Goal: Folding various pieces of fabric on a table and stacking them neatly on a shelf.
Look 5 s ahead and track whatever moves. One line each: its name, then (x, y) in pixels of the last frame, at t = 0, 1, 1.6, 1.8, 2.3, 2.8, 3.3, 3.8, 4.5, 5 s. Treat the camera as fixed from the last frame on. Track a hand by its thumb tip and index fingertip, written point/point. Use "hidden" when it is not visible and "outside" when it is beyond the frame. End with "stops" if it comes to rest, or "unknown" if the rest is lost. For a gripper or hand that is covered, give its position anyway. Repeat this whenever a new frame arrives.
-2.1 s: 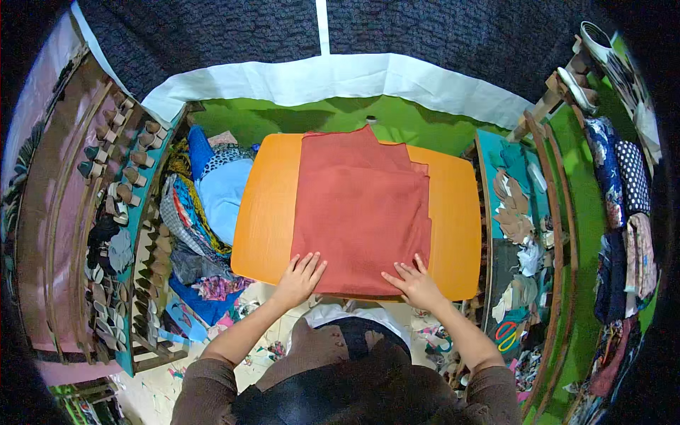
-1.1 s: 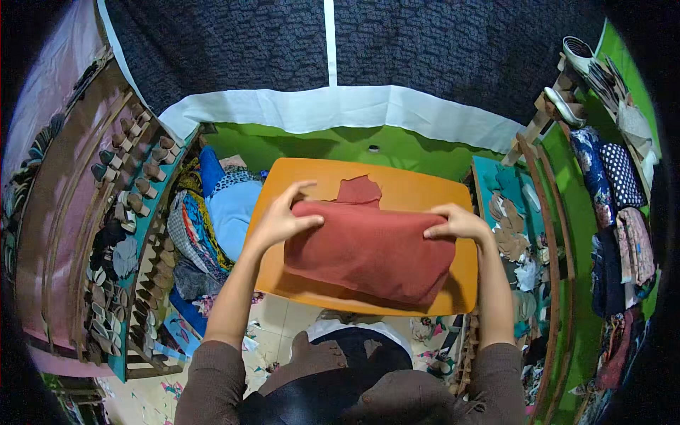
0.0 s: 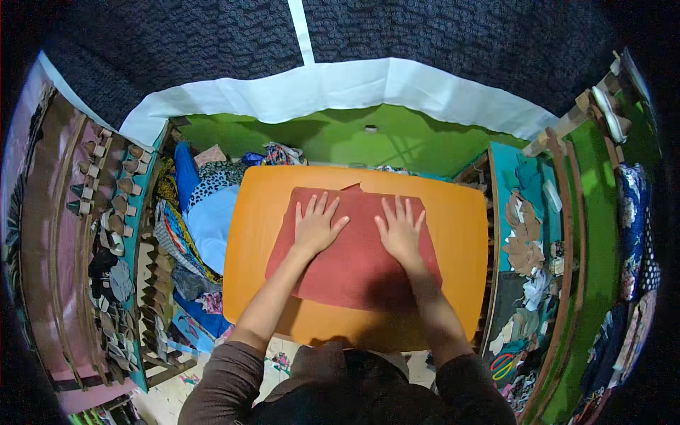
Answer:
rust-red fabric: (356, 250) (349, 253) (340, 273) (334, 283) (333, 282) (335, 287) (342, 303) (340, 304) (333, 314) (374, 368)
left hand: (341, 215)/(332, 192) (352, 278)/(348, 249) (308, 303)/(325, 294) (274, 289)/(287, 273) (291, 263)/(278, 254) (295, 262)/(289, 251) (305, 250)/(310, 242) (314, 262)/(314, 246) (306, 262)/(311, 253) (363, 314)/(368, 300)
right hand: (382, 216)/(389, 197) (379, 232)/(389, 211) (391, 234)/(401, 231) (383, 286)/(396, 283) (371, 263)/(386, 245) (374, 272)/(386, 255) (379, 308)/(395, 302) (373, 311)/(375, 303) (362, 327)/(353, 314) (391, 375)/(385, 360)

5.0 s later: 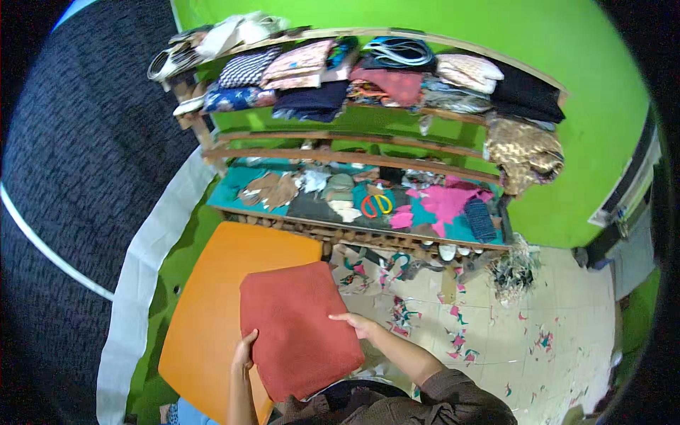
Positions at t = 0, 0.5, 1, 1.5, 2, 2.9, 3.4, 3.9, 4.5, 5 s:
rust-red fabric: (300, 329) (429, 259) (438, 204) (429, 165) (428, 177) (432, 166) (433, 157) (425, 162) stops
left hand: (257, 329)/(260, 326) (376, 261)/(371, 254) (393, 188)/(396, 194) (395, 137)/(400, 140) (398, 148)/(396, 154) (418, 160)/(412, 147) (420, 191)/(419, 174) (420, 250)/(411, 235) (348, 410)/(326, 412) outside
right hand: (330, 316)/(324, 321) (467, 253)/(455, 250) (472, 184)/(460, 186) (466, 144)/(458, 147) (458, 160)/(464, 164) (424, 162)/(427, 152) (428, 189)/(430, 175) (429, 239)/(425, 224) (347, 396)/(327, 394) outside

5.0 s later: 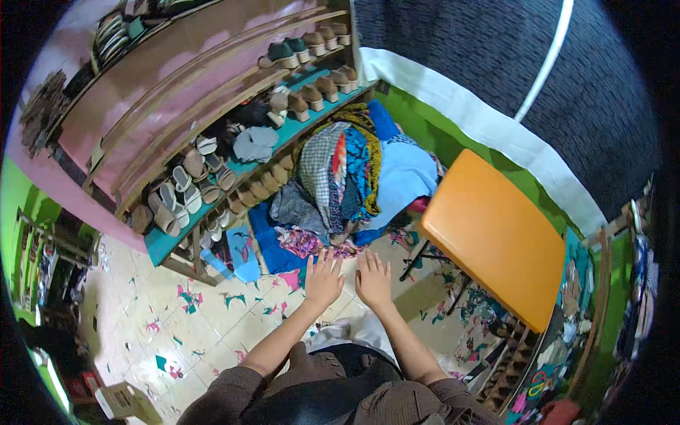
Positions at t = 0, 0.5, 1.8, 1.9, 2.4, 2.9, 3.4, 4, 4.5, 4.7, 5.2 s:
gray patterned fabric with cream backing: (294, 208) (294, 208) (290, 199) (294, 193) (330, 142) (468, 124) (496, 213) (503, 223) (503, 223) (521, 222) (517, 227)
left hand: (344, 277)/(340, 257) (332, 234)/(324, 219) unknown
right hand: (358, 273)/(362, 254) (339, 228)/(338, 214) (303, 214)/(303, 211) (304, 208)/(303, 205) (356, 127)/(361, 126) (506, 121)/(509, 122) (506, 228)/(530, 212) (523, 246)/(539, 244) (540, 257)/(542, 250) (574, 243)/(575, 238) (574, 253)/(574, 253)

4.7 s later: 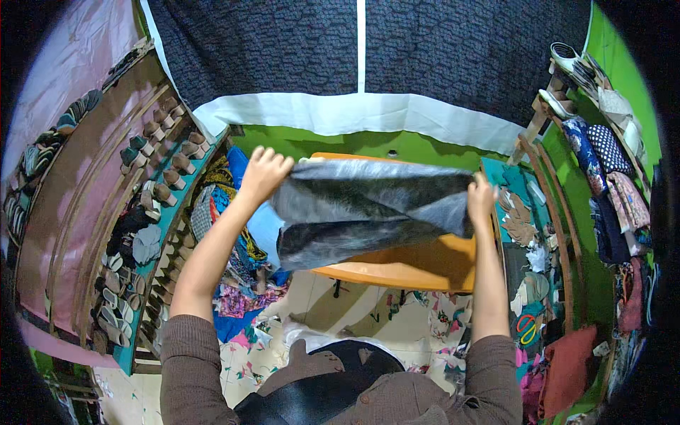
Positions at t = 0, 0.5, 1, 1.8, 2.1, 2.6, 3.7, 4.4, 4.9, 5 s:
gray patterned fabric with cream backing: (367, 210) (368, 216) (363, 219) (377, 214) (368, 218) (377, 219) (423, 125) (391, 235) (391, 272) (386, 281)
left hand: (284, 168)/(286, 161) (288, 145)/(294, 135) (304, 170)/(305, 158) (316, 157)/(317, 162) (320, 174)/(322, 178) (333, 176)/(335, 181) (305, 45)/(308, 50) (294, 269)/(297, 271) (292, 291)/(291, 294) (289, 297)/(285, 299)
right hand: (474, 183)/(475, 176) (481, 193)/(482, 191) (422, 248)/(431, 256) (439, 208)/(438, 213) (436, 216)/(446, 220) (436, 208)/(435, 208) (540, 107)/(536, 107) (444, 277)/(451, 276) (453, 307)/(455, 306) (462, 315)/(465, 312)

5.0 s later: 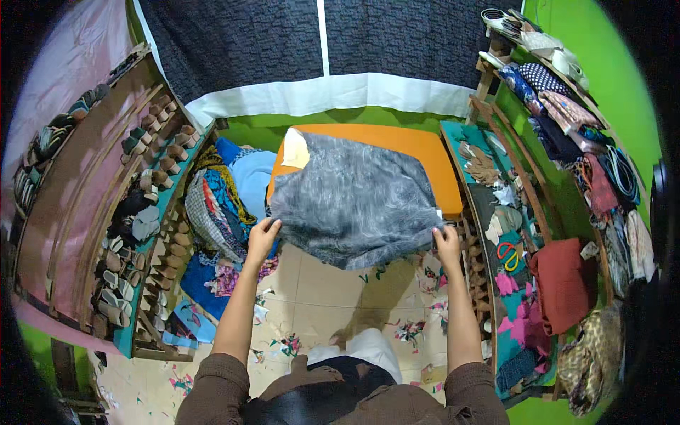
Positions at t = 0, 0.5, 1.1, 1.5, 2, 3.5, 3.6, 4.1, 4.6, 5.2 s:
gray patterned fabric with cream backing: (354, 200) (377, 206) (382, 236) (371, 229) (374, 184) stops
left hand: (275, 222)/(272, 228) (227, 174)/(232, 169) (255, 159)/(255, 160) (265, 147)/(264, 150) (293, 133)/(293, 130) (350, 192)/(346, 181) (345, 197)/(341, 185) (329, 226)/(326, 210) (361, 244)/(371, 220) (395, 247)/(396, 224)
right hand: (431, 230)/(434, 230) (538, 201)/(535, 193) (518, 185)/(516, 184) (494, 170)/(493, 184) (459, 126)/(458, 129) (421, 177)/(424, 169) (424, 185)/(427, 176) (425, 221)/(429, 209) (427, 238)/(419, 216) (416, 228)/(407, 221)

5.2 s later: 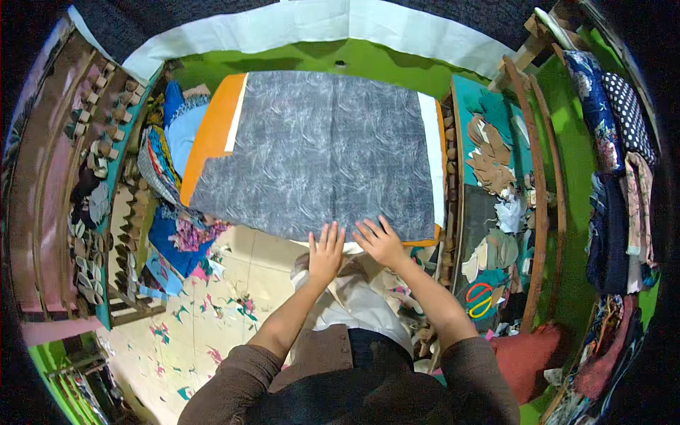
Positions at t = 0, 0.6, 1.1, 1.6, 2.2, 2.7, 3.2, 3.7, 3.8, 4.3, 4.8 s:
gray patterned fabric with cream backing: (327, 159) (327, 163) (331, 165) (326, 160) (339, 139) (333, 131) (331, 130) (320, 172) (319, 174) (318, 174) (307, 173)
left hand: (340, 254)/(343, 230) (298, 259)/(296, 242) (290, 261)/(295, 255) (258, 265)/(260, 260) (272, 87)/(273, 76) (306, 178)/(314, 155) (285, 171)/(292, 153) (269, 240)/(277, 220) (265, 243)/(274, 223) (270, 234)/(279, 218) (247, 223)/(249, 215)
right hand: (368, 243)/(357, 233) (359, 249)/(362, 245) (404, 238)/(400, 231) (422, 221)/(418, 211) (435, 129)/(439, 128) (372, 175)/(376, 151) (366, 181)/(361, 163) (355, 245)/(349, 226) (359, 249)/(349, 230) (383, 244)/(368, 226) (388, 247)/(382, 231)

